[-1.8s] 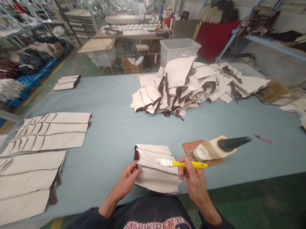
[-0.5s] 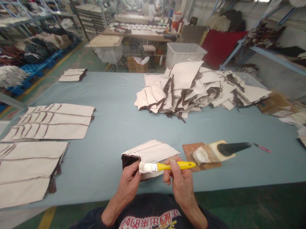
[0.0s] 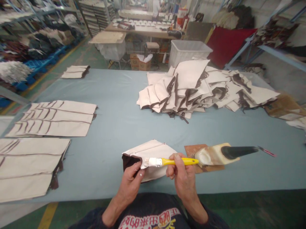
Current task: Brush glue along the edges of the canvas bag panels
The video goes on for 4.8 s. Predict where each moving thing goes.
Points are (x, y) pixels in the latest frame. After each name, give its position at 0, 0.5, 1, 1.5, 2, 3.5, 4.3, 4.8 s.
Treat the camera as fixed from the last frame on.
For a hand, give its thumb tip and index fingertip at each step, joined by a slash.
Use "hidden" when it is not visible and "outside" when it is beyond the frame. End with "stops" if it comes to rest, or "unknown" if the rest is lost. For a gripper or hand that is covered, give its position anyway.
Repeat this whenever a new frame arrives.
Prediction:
yellow-handled glue brush: (170, 162) (184, 162) (188, 168) (183, 174) (186, 172) (166, 148) (178, 142) (185, 167)
cream canvas bag panel with brown lining: (151, 159) (153, 167) (162, 181) (162, 189) (161, 185) (152, 173) (155, 165) (150, 162)
left hand: (143, 169)/(148, 165) (148, 159)/(148, 158) (155, 168)/(160, 159) (155, 174)/(161, 166) (153, 170)/(158, 161) (153, 164)/(156, 157) (148, 175)/(152, 181) (142, 175)/(146, 185)
right hand: (174, 155)/(168, 163) (190, 155)/(183, 161) (190, 163)/(182, 167) (187, 171)/(179, 172) (184, 171)/(177, 172) (165, 149)/(161, 145) (178, 142)/(173, 141) (186, 157)/(178, 167)

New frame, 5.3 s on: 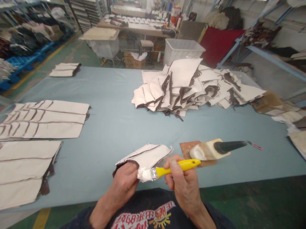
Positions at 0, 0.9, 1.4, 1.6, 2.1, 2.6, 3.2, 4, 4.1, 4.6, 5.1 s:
yellow-handled glue brush: (169, 169) (179, 162) (175, 159) (180, 166) (178, 163) (176, 174) (180, 180) (189, 183) (195, 175) (175, 170) (172, 176)
cream canvas bag panel with brown lining: (144, 160) (143, 158) (158, 177) (158, 180) (158, 177) (157, 177) (153, 173) (151, 166) (148, 164) (139, 152) (141, 155)
left hand: (137, 171)/(140, 183) (142, 167)/(145, 176) (150, 167)/(154, 161) (148, 167)/(153, 162) (147, 166)/(152, 157) (146, 164)/(149, 158) (144, 163)/(148, 157) (137, 166)/(143, 169) (136, 170)/(142, 177) (139, 172)/(150, 173) (138, 172)/(149, 171)
right hand: (174, 156)/(167, 168) (182, 150)/(175, 161) (177, 155)/(169, 160) (178, 160)/(169, 164) (176, 161)/(169, 166) (173, 174)/(167, 175) (177, 179)/(169, 180) (191, 182)/(178, 182) (200, 171)/(187, 175) (171, 162)/(164, 172) (170, 166)/(165, 175)

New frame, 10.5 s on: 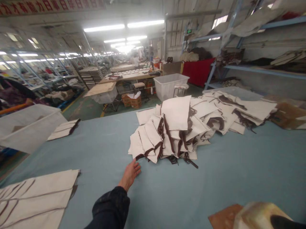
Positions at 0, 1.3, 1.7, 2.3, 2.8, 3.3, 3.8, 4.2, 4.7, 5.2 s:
cream canvas bag panel with brown lining: (145, 141) hidden hidden outside hidden hidden hidden hidden outside outside

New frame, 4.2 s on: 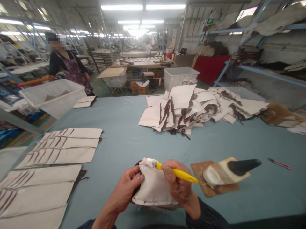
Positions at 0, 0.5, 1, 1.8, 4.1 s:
yellow-handled glue brush: (170, 170) (184, 180) (172, 198) (174, 188) (183, 136)
cream canvas bag panel with brown lining: (155, 187) (155, 186) (146, 171) (147, 173) (158, 168)
left hand: (148, 175)/(152, 170) (146, 178)/(150, 181) (142, 187)/(144, 198) (143, 190)/(147, 197) (134, 171)/(141, 169)
right hand: (168, 167)/(162, 172) (179, 176)/(173, 179) (166, 192)/(163, 201) (168, 181)/(164, 192) (184, 129)/(176, 132)

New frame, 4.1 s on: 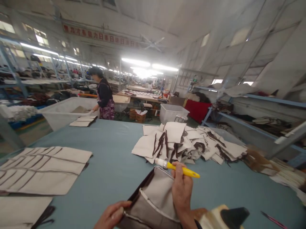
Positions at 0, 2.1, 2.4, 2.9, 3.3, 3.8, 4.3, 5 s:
yellow-handled glue brush: (177, 169) hidden (175, 228) (169, 218) (169, 214) (170, 213) (165, 226) (167, 191)
cream canvas bag panel with brown lining: (152, 202) (143, 218) (141, 228) outside outside (142, 216) (142, 211) (153, 228)
left hand: (126, 205)/(133, 204) outside outside/(146, 225) (142, 227)/(147, 222) (143, 220)/(148, 215) (140, 227)/outside (140, 225)/outside unknown

